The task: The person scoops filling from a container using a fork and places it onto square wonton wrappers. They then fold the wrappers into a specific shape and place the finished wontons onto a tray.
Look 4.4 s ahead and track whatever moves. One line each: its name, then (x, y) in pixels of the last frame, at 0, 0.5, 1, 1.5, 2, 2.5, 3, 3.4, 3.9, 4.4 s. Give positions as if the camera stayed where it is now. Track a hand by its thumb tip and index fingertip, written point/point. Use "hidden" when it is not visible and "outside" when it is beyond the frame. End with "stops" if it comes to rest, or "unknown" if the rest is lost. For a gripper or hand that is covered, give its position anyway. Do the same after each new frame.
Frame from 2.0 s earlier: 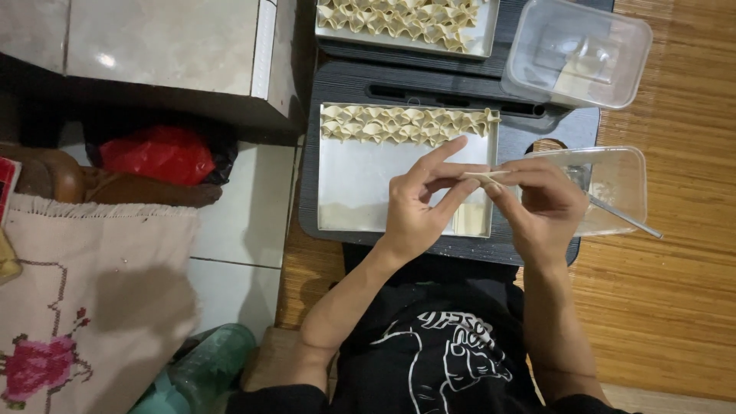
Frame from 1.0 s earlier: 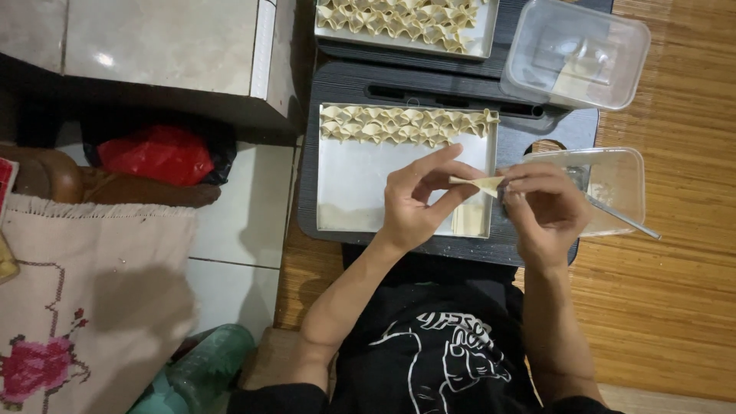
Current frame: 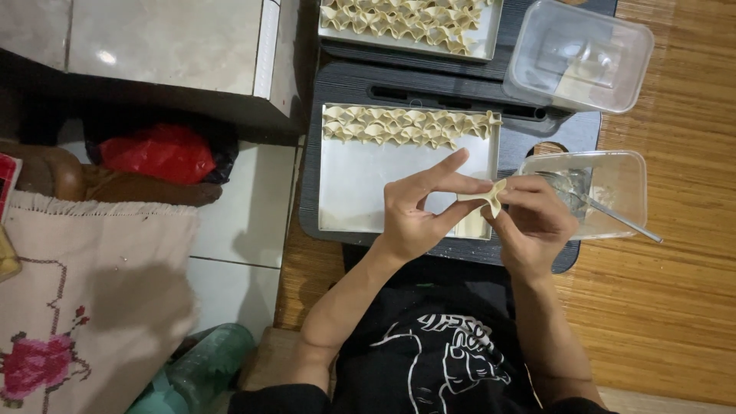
pale yellow wonton wrapper: (491, 197) (492, 194) (465, 185) (465, 189) (470, 191) (471, 195) (474, 196) (475, 190) (477, 197) (484, 201)
left hand: (487, 198)/(471, 151) (472, 201)/(480, 158) (463, 186)/(461, 173) (461, 191)/(458, 177) (455, 194)/(461, 188) (461, 191)/(472, 176) (463, 194)/(472, 182) (458, 190)/(466, 178) (465, 195)/(470, 181) (475, 202)/(477, 188)
right hand: (484, 207)/(498, 194) (494, 198)/(500, 190) (478, 202)/(487, 195) (484, 200)/(495, 207) (477, 201)/(485, 190) (479, 206)/(488, 193) (479, 206)/(484, 180) (476, 199)/(484, 188) (478, 206)/(491, 192) (482, 208)/(496, 197)

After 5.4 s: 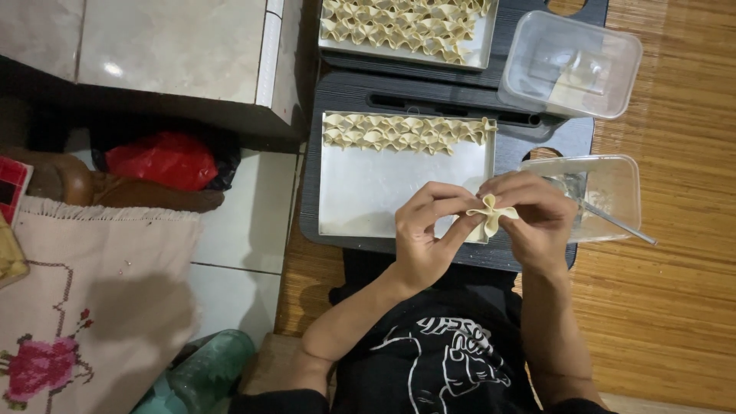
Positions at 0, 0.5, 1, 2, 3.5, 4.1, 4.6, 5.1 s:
pale yellow wonton wrapper: (491, 213) (479, 197) (483, 203) (480, 205) (481, 193) (484, 201) (489, 196) (482, 202)
left hand: (483, 212)/(481, 199) (464, 206)/(465, 193) (476, 207)/(477, 195) (478, 207)/(466, 188) (471, 199)/(458, 182) (477, 203)/(459, 176) (477, 208)/(463, 182) (477, 202)/(459, 175)
right hand: (492, 216)/(495, 204) (474, 204)/(483, 196) (476, 204)/(485, 197) (482, 204)/(485, 194) (471, 205)/(486, 191) (482, 201)/(486, 192) (476, 205)/(490, 196) (483, 199)/(485, 192)

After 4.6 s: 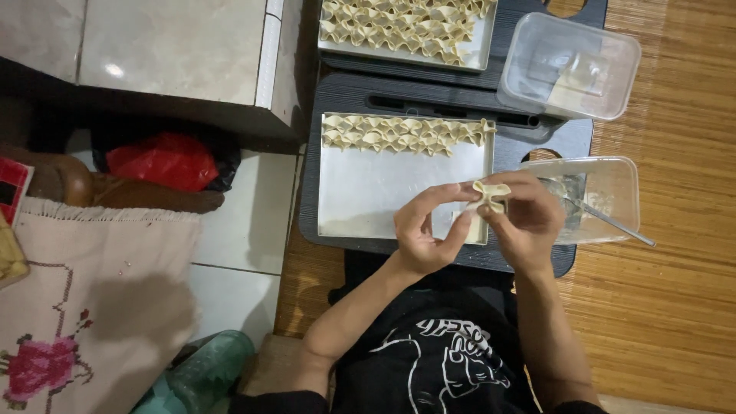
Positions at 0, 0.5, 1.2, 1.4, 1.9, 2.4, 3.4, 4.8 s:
pale yellow wonton wrapper: (489, 197) (482, 203) (483, 196) (482, 199) (465, 201) (465, 202) (477, 141) (470, 144)
left hand: (477, 208)/(463, 183) (476, 202)/(458, 175) (477, 205)/(456, 165) (476, 203)/(458, 165) (459, 205)/(438, 183) (462, 204)/(443, 173) (468, 216)/(471, 202) (462, 215)/(473, 201)
right hand: (476, 206)/(490, 197) (483, 200)/(485, 193) (482, 196)/(489, 191) (481, 200)/(487, 192) (456, 212)/(473, 196) (465, 202)/(470, 196) (488, 146)/(482, 137) (516, 129)/(517, 120)

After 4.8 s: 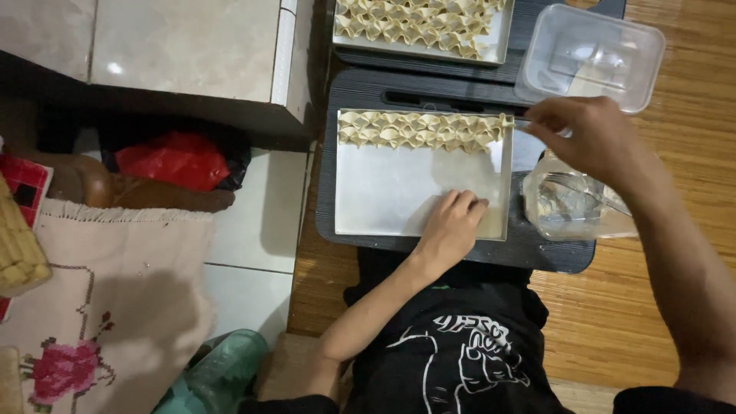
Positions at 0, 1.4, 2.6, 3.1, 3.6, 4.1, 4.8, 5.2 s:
pale yellow wonton wrapper: (489, 223) (545, 207) (619, 168) (615, 170) (617, 171) (639, 182) (650, 202) (629, 204)
metal fork: (595, 198) (595, 198) (585, 201) (602, 194) (619, 193) (676, 201) (600, 215) (606, 217)
left hand: (476, 217)/(486, 202) (496, 207)/(500, 174) (541, 205)/(537, 166) (540, 206)/(537, 166) (542, 206)/(538, 166) (527, 197)/(540, 170) (533, 214)/(528, 159) (529, 218)/(528, 167)
right hand: (531, 129)/(531, 120) (650, 255)/(657, 224) (627, 196)/(617, 198) (646, 184)/(636, 189) (663, 182)/(647, 187) (733, 205)/(711, 204) (641, 232)/(643, 226) (645, 226)/(646, 221)

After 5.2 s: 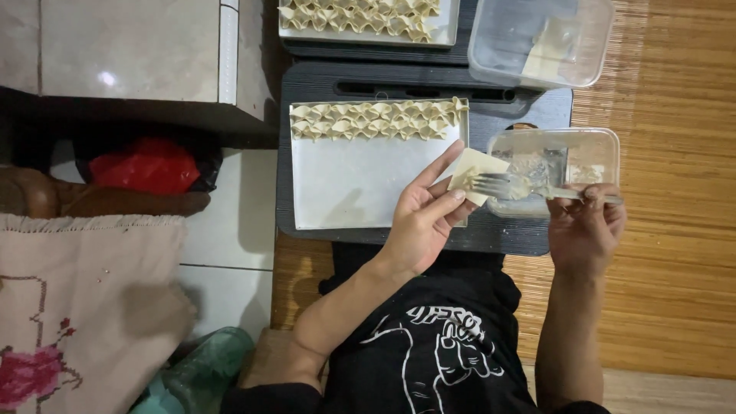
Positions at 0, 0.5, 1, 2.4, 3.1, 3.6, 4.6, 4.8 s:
pale yellow wonton wrapper: (476, 176) (466, 168) (466, 170) (454, 177) (440, 173) (438, 185) (431, 180) (431, 179)
metal fork: (550, 192) (559, 187) (552, 177) (560, 203) stops
left hand: (460, 198)/(461, 146) (455, 192)/(444, 139) (450, 190)/(450, 144) (445, 208)/(439, 149) (430, 200)/(420, 147) (435, 196)/(420, 167) (433, 186)/(420, 161) (432, 186)/(421, 165)
right hand: (590, 199)/(591, 194) (608, 203)/(611, 197) (601, 184)/(598, 182) (637, 208)/(642, 205) (448, 183)/(452, 180) (445, 196)/(454, 188) (443, 185)/(449, 181) (448, 183)/(453, 180)

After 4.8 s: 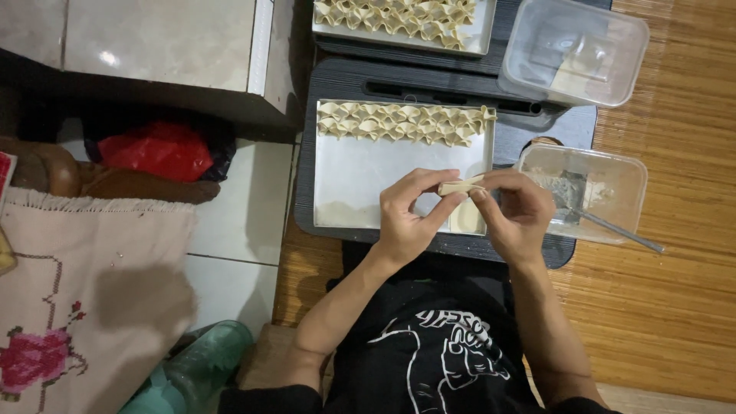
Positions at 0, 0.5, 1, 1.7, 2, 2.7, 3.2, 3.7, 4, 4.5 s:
pale yellow wonton wrapper: (461, 186) (462, 183) (472, 185) (461, 186) (463, 179) (467, 183) (464, 188) (465, 189) (470, 191) (479, 193)
left hand: (465, 193)/(457, 171) (467, 189)/(463, 171) (470, 191)/(470, 178) (449, 185)/(451, 167) (444, 179)/(447, 156) (447, 180)/(452, 155) (448, 180)/(454, 165) (467, 207)/(469, 175) (471, 204)/(470, 174) (477, 207)/(479, 177)
right hand: (475, 191)/(480, 188) (472, 185)/(479, 185) (470, 185)/(477, 176) (480, 185)/(483, 171) (480, 188)/(485, 157) (473, 204)/(483, 192) (473, 206)/(477, 201) (476, 195)/(482, 190) (478, 198)/(489, 191) (486, 195)/(493, 190)

